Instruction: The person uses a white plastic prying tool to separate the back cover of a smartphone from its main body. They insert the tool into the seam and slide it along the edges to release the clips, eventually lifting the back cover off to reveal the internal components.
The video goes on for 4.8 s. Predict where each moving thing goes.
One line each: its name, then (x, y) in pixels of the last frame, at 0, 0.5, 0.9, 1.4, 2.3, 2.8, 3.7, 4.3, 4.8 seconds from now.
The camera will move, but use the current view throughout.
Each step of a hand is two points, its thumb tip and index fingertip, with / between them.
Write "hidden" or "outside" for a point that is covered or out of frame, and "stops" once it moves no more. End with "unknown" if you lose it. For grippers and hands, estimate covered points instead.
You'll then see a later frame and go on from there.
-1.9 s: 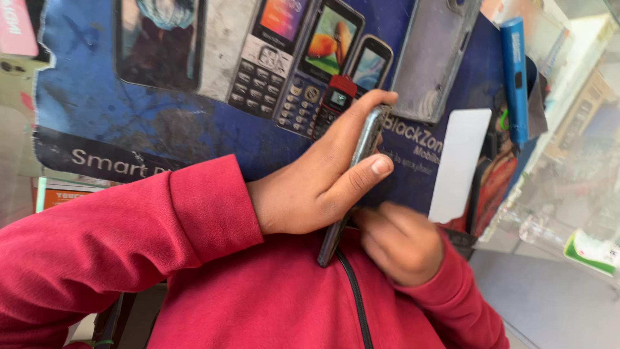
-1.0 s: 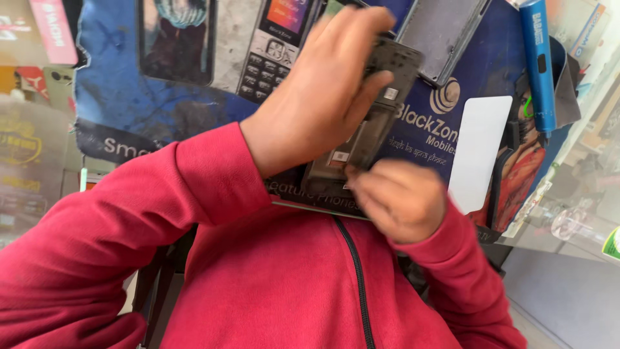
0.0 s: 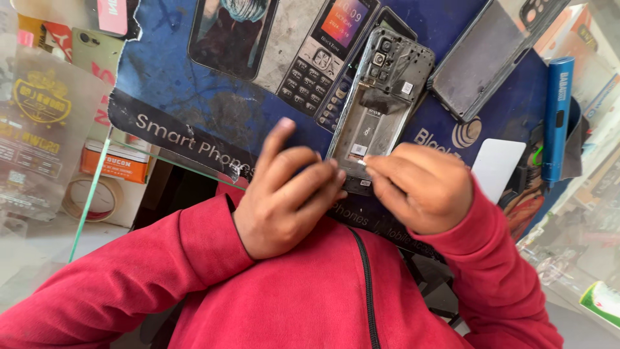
small white prying tool: (363, 162) hidden hidden hidden (371, 113) (376, 94) (390, 99) (390, 140) (398, 128)
left hand: (337, 198)/(340, 175) (338, 190)/(338, 174) (326, 190)/(335, 178) (330, 186)/(331, 184) (325, 203)/(334, 191) (325, 204)/(332, 191) (328, 202)/(333, 192) (336, 191)/(328, 190) (323, 203)/(331, 190)
right hand: (371, 171)/(370, 162) (370, 151)/(363, 137) (375, 159)/(374, 151) (371, 155)/(366, 143) (372, 132)/(374, 130) (368, 176)/(369, 168) (388, 125)/(391, 126) (386, 177)/(387, 175) (400, 153)/(402, 153)

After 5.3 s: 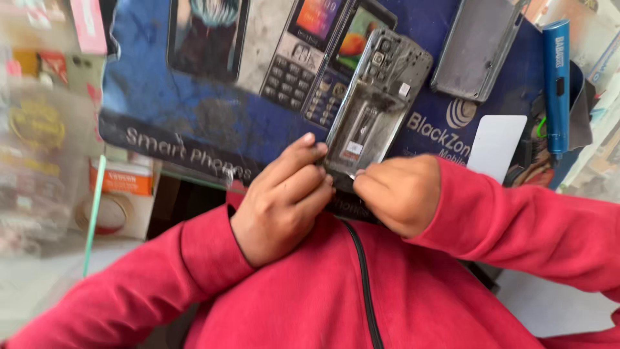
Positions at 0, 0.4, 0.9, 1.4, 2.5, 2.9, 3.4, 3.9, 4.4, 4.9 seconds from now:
opened smartphone body: (375, 111) (376, 115) (363, 106) (376, 111) (378, 97) (380, 100) (379, 108) stops
small white prying tool: (354, 176) (346, 180) (340, 149) (369, 167) (341, 153) (345, 154) (370, 165) (361, 165) stops
left hand: (319, 199)/(329, 182) (322, 201)/(330, 190) (323, 194)/(328, 185) (328, 194)/(328, 180) (327, 179)/(322, 174) (325, 180)/(323, 174) (323, 186)/(325, 177) (326, 190)/(329, 180) stops
right hand: (370, 185)/(372, 184) (366, 180)/(366, 180) (367, 164)/(352, 159) (376, 169)/(362, 157) (364, 154)/(354, 142) (374, 159)/(366, 146) (379, 171)/(377, 160) (390, 171)/(367, 156) (384, 168)/(366, 160) (380, 167)/(363, 158)

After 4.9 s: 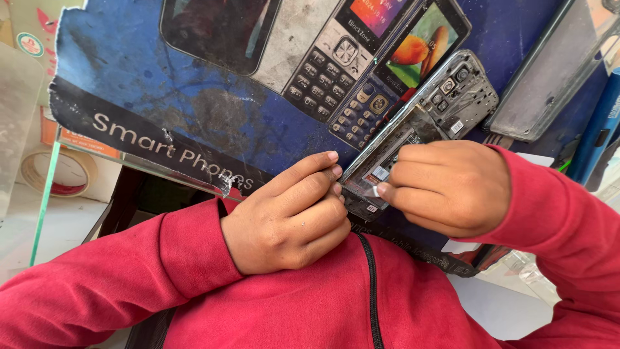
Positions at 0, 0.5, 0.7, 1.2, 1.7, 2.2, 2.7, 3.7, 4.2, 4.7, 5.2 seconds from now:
opened smartphone body: (417, 133) (420, 133) (416, 134) (417, 135) (404, 125) (457, 155) (446, 132) (454, 137) (441, 139) (440, 133) (428, 132)
small white prying tool: (377, 191) (364, 190) (383, 165) (377, 170) (423, 111) (550, 168) (556, 169) (499, 159) (472, 157) (448, 156) (426, 155)
left hand: (327, 221)/(335, 212) (324, 225)/(335, 213) (327, 221)/(334, 215) (327, 233)/(340, 217) (321, 237)/(331, 222) (416, 155)/(542, 77) (487, 88)/(551, 47) (470, 109)/(512, 122) (472, 109)/(503, 115) (467, 107)/(488, 117) (464, 102)/(476, 114)
right hand: (397, 199)/(380, 188) (385, 196)/(377, 189) (392, 172)/(392, 167) (383, 165)/(396, 177) (416, 119)/(420, 153) (555, 186)/(549, 188) (560, 179)/(557, 183) (501, 161)/(524, 157) (446, 165)/(457, 157) (440, 177)/(450, 176) (429, 164)/(436, 170)

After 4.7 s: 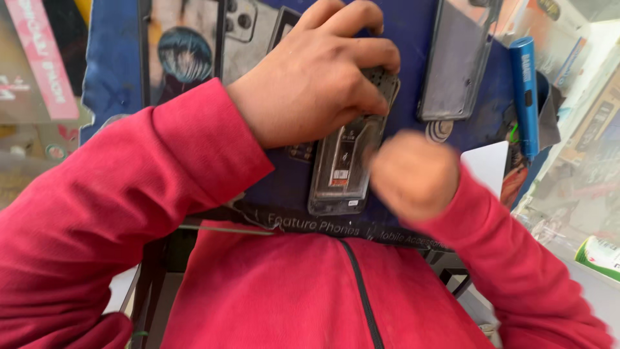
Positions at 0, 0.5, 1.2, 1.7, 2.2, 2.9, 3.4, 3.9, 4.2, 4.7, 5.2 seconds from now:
opened smartphone body: (349, 139) (349, 139) (368, 147) (362, 150) (366, 152) (374, 150) (371, 153) (368, 156) (369, 153) (354, 166) (355, 174)
small white prying tool: (374, 153) (363, 157) (397, 145) (379, 152) (397, 139) (372, 175) (384, 191) (412, 193) (457, 182) (445, 191) (446, 199)
left hand: (358, 118)/(372, 120) (358, 116)/(368, 120) (361, 138)/(366, 122) (365, 136)/(366, 124) (363, 137)/(363, 128) (364, 136)/(363, 125) (362, 137)/(363, 126) (362, 133)/(361, 124) (365, 137)/(363, 127) (362, 142)/(368, 125) (355, 141)/(362, 125)
right hand: (378, 169)/(380, 166) (368, 163)/(372, 165) (405, 152)/(407, 145) (380, 162)/(381, 157) (394, 152)/(395, 151) (381, 170)/(383, 168) (388, 193)/(389, 188) (407, 204)/(408, 203) (456, 192)/(457, 194) (448, 195)/(451, 188) (450, 203)/(451, 199)

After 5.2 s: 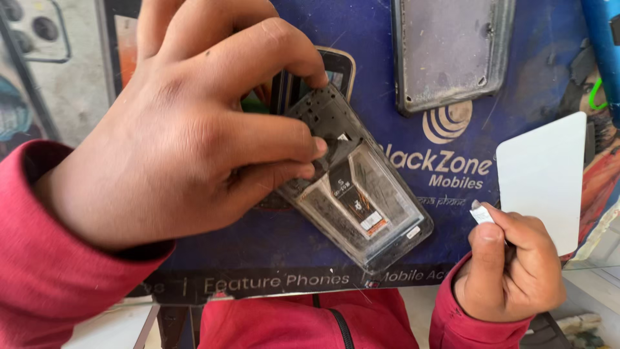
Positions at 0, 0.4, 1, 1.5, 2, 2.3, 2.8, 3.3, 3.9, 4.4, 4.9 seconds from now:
opened smartphone body: (347, 181) (346, 170) (354, 166) (348, 156) (352, 169) (352, 169) (352, 169) (336, 165) (332, 176) (339, 185) (324, 215)
small white prying tool: (481, 215) (485, 211) (497, 222) (504, 256) (500, 236) (463, 222) (496, 262) (349, 106) (309, 108) (345, 120) (348, 118)
left hand: (296, 179)/(299, 154) (303, 160)/(315, 139) (301, 211)/(317, 176) (296, 185)/(323, 182) (238, 94)/(302, 110) (247, 88)/(285, 88) (260, 167)/(246, 118) (248, 213)/(262, 83) (248, 195)/(269, 53) (245, 117)/(264, 60) (263, 117)/(267, 87)
right hand: (488, 223)/(490, 215) (493, 220)/(488, 214) (503, 231)/(509, 220) (507, 266)/(524, 258) (502, 249)/(520, 236) (468, 239)/(485, 222) (505, 273)/(529, 265) (363, 104)/(370, 87) (324, 119)/(319, 109) (359, 121)/(363, 111) (328, 141)/(332, 155)

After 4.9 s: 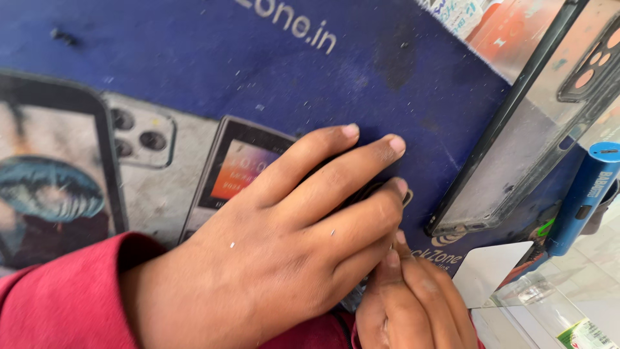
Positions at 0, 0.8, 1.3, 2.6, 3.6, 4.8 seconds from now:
opened smartphone body: (356, 294) (377, 275) (368, 303) (374, 287) (383, 258) (383, 258)
small white prying tool: (411, 229) (415, 226) hidden (428, 289) outside hidden
left hand: (375, 259)/(380, 223) (366, 267)/(387, 232) (377, 276)/(385, 230) outside outside (350, 229)/(360, 221)
right hand: (389, 244)/(392, 264) (438, 228)/(438, 213) (400, 248)/(412, 280) (447, 306)/(439, 291) outside (388, 149)/(396, 138)

